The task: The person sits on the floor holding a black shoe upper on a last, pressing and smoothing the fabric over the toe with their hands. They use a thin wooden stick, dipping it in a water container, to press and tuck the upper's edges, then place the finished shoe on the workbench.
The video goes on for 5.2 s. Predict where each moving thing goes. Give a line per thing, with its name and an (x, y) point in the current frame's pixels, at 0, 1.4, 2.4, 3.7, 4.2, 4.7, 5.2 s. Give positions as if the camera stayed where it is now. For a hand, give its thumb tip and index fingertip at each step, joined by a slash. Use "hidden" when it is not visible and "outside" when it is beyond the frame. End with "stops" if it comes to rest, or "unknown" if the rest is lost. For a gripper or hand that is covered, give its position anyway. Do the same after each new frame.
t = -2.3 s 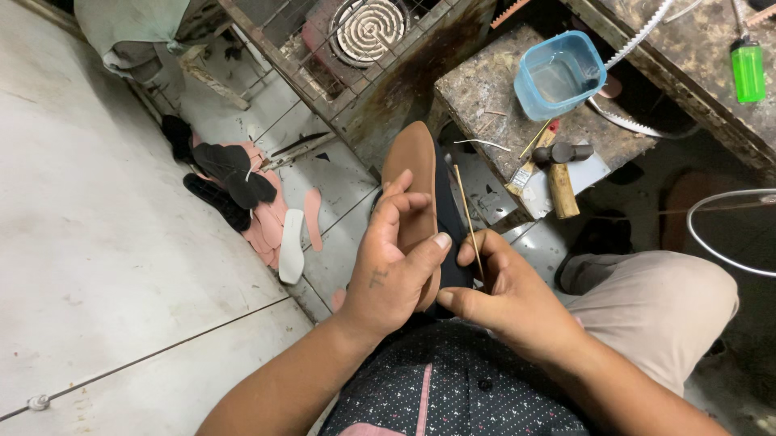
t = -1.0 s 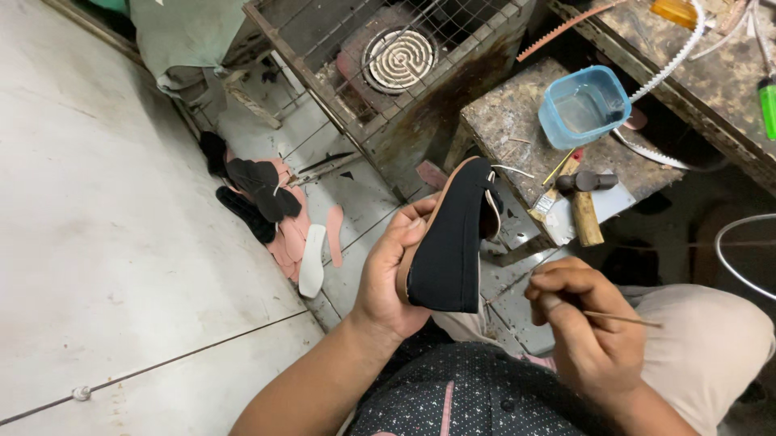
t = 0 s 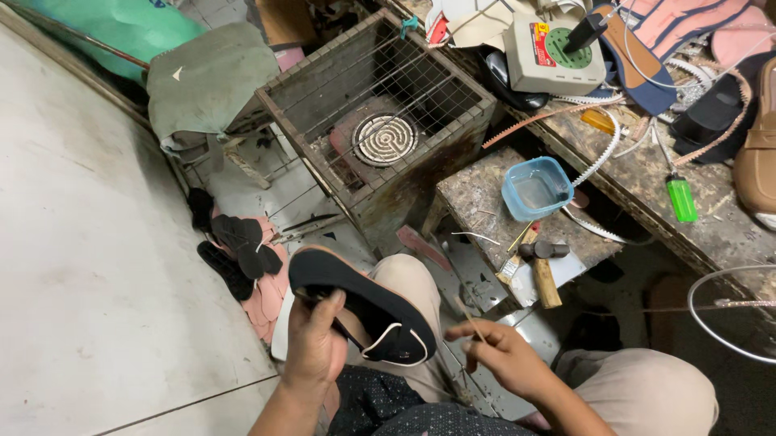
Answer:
black loafer with tan sole: (364, 305) (437, 337) (397, 327) (426, 340) (423, 339) (386, 323) (425, 340)
thin wooden stick: (474, 325) (536, 314) (525, 311) (546, 340) (538, 336) (495, 336) (535, 341)
left hand: (337, 297)/(338, 269) (457, 335)/(472, 318) (429, 339)/(460, 300) (436, 341)/(463, 309) (445, 344)/(460, 314) (425, 330)/(451, 294) (438, 341)/(463, 313)
right hand: (471, 342)/(455, 330) (516, 335)/(506, 324) (497, 345)/(498, 333) (516, 356)/(531, 351) (511, 354)/(500, 340) (493, 349)/(491, 335) (509, 350)/(501, 335)

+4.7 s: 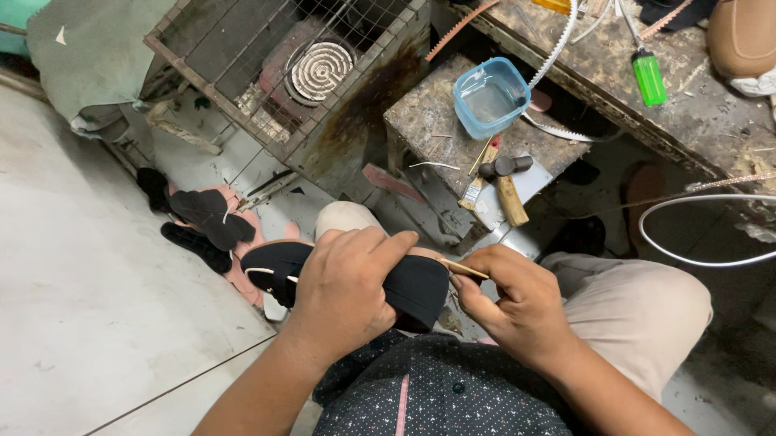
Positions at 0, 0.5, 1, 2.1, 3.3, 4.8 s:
black loafer with tan sole: (349, 279) (389, 289) (365, 281) (384, 303) (372, 289) (393, 285)
thin wooden stick: (464, 269) (508, 264) (487, 260) (516, 255) (504, 256) (498, 255)
left hand: (389, 278)/(410, 236) (402, 288)/(424, 254) (392, 285)/(416, 239) (406, 273)/(425, 258) (398, 292)/(417, 248) (399, 282)/(414, 249)
right hand: (464, 282)/(460, 268) (483, 277)/(474, 264) (461, 277)/(457, 272) (483, 273)/(469, 263) (465, 281)/(463, 268) (483, 277)/(472, 268)

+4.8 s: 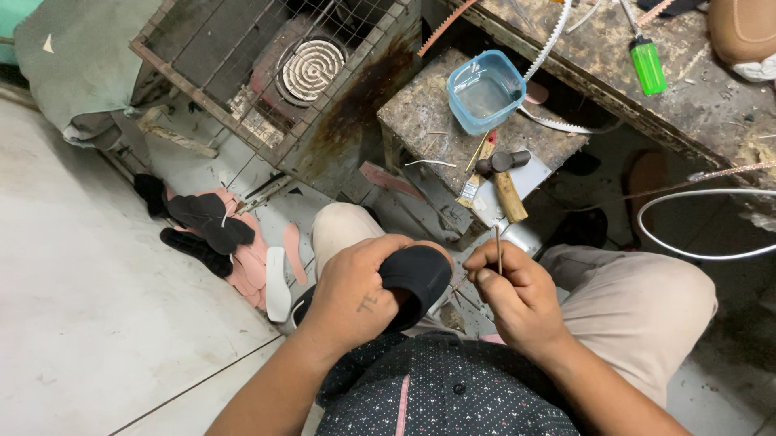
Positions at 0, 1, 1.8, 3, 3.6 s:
black loafer with tan sole: (390, 288) (399, 224) (552, 76) outside outside
thin wooden stick: (498, 252) (505, 256) (630, 161) (652, 98) (660, 68)
left hand: (398, 284)/(412, 249) (355, 213)/(355, 181) (369, 206)/(352, 170) (361, 204)/(357, 193) (377, 199)/(375, 188)
right hand: (483, 275)/(472, 266) (487, 275)/(475, 248) (578, 156)/(546, 159) (626, 129)/(623, 109) (630, 185)/(627, 176)

